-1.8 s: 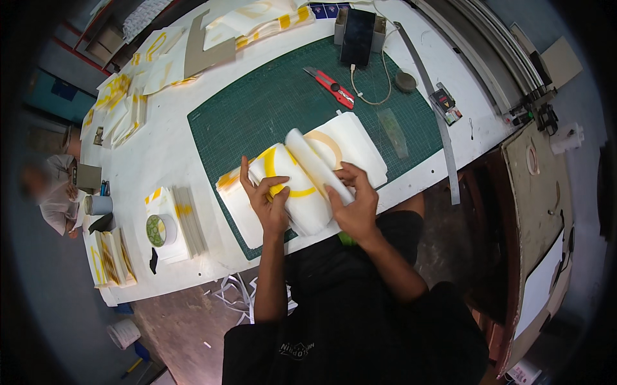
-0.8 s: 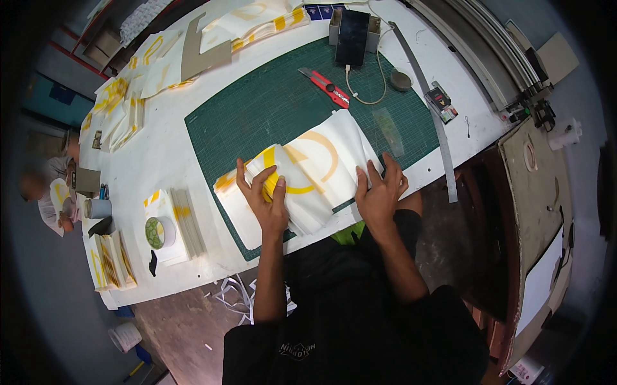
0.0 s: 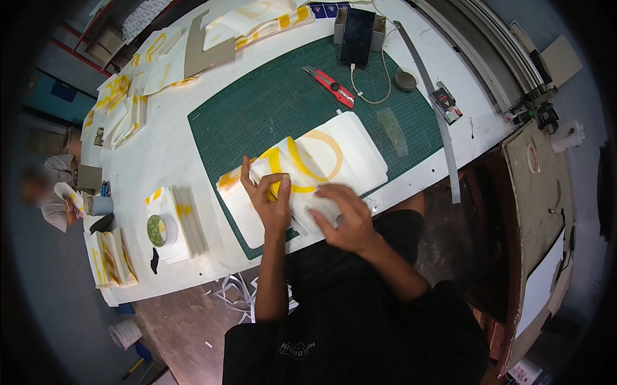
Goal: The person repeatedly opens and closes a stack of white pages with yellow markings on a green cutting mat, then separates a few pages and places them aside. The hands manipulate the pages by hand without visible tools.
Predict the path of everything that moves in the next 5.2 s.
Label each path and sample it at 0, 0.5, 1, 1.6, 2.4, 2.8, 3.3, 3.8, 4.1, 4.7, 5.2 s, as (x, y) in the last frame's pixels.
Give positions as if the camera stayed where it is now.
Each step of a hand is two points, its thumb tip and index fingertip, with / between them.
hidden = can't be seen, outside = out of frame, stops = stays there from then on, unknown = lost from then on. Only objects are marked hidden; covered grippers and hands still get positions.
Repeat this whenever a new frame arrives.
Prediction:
left hand: (288, 179)/(284, 178) (294, 181)/(285, 175) (285, 184)/(257, 157) (288, 181)/(276, 176) (288, 181)/(277, 176) (289, 180)/(277, 175) (289, 181)/(277, 175) (290, 178)/(279, 173) (290, 179)/(280, 173) (290, 178)/(276, 162) (296, 177)/(262, 153)
right hand: (314, 213)/(320, 191) (321, 206)/(322, 180) (338, 189)/(344, 168) (360, 174)/(371, 160) (381, 157)/(383, 160) (380, 157)/(383, 152) (378, 159)/(381, 156) (375, 161)/(373, 152) (335, 190)/(336, 181) (321, 182)/(326, 161) (305, 203)/(305, 178)

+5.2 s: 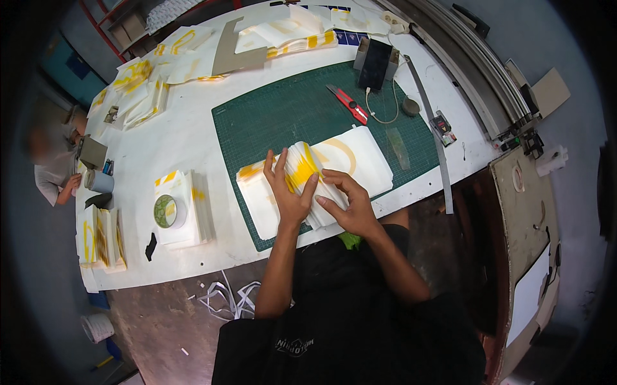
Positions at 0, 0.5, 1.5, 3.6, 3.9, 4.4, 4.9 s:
translucent plastic scraper: (398, 148) (398, 148) (398, 148) (398, 148) (398, 148) (395, 143) (357, 166)
right hand: (321, 199)/(323, 177) (320, 203)/(329, 173) (349, 164)/(355, 157) (354, 175)/(360, 165) (366, 196)/(372, 186) (392, 151)/(407, 147) (364, 174)/(359, 164)

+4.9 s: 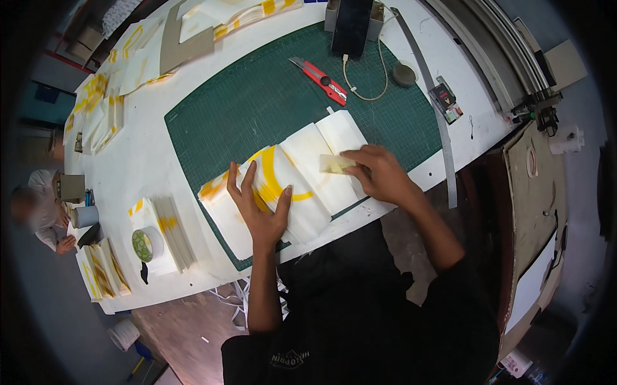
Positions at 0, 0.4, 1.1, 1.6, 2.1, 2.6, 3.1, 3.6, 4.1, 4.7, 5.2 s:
bundle of folded white pages with yellow markings: (287, 193) (287, 193) (287, 193) (288, 193) (285, 192) (281, 192) (282, 194) (272, 207) (251, 232) (239, 236) (229, 246)
translucent plastic scraper: (337, 164) (309, 113) (349, 188) (363, 99) (401, 138) stops
white sheet with yellow print: hidden hidden hidden hidden hidden hidden hidden (291, 150) (251, 101) (237, 98) (237, 98)
white sheet with yellow print: hidden hidden hidden hidden hidden hidden hidden hidden (288, 178) (261, 170) (270, 155)
right hand: (349, 170)/(342, 157) (327, 121)/(319, 115) (370, 192)/(357, 183) (369, 107)/(365, 93) (342, 180)/(353, 173) (315, 204)/(316, 189) (315, 206)/(318, 188) (312, 149)/(312, 140) (306, 75)/(304, 69) (313, 70)/(336, 73) (332, 98)/(347, 99)

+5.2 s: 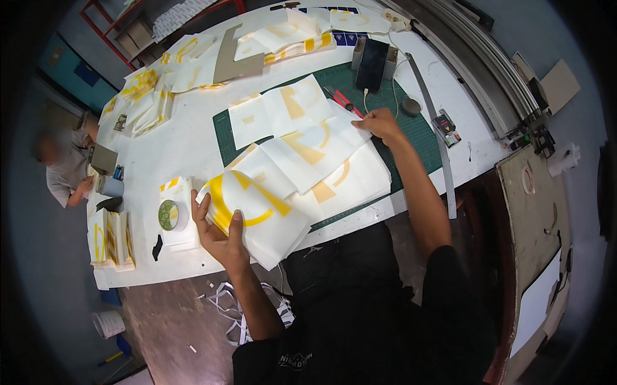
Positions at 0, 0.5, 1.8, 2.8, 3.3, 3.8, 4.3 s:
bundle of folded white pages with yellow markings: (256, 216) (210, 246) (327, 178) (314, 182) (317, 180) stops
white sheet with yellow print: (301, 156) (307, 181) stops
left hand: (238, 214)/(209, 194) (183, 242)/(148, 224) (323, 165)/(316, 136) (315, 167)/(306, 137) (330, 168)/(293, 144) (337, 174)/(295, 146) (323, 170)/(294, 148)
right hand: (353, 123)/(365, 125) (373, 172)/(382, 168) (351, 214)/(362, 172) (325, 215)/(335, 184) (332, 204)/(339, 170) (335, 197)/(341, 172) (348, 177)/(355, 168)

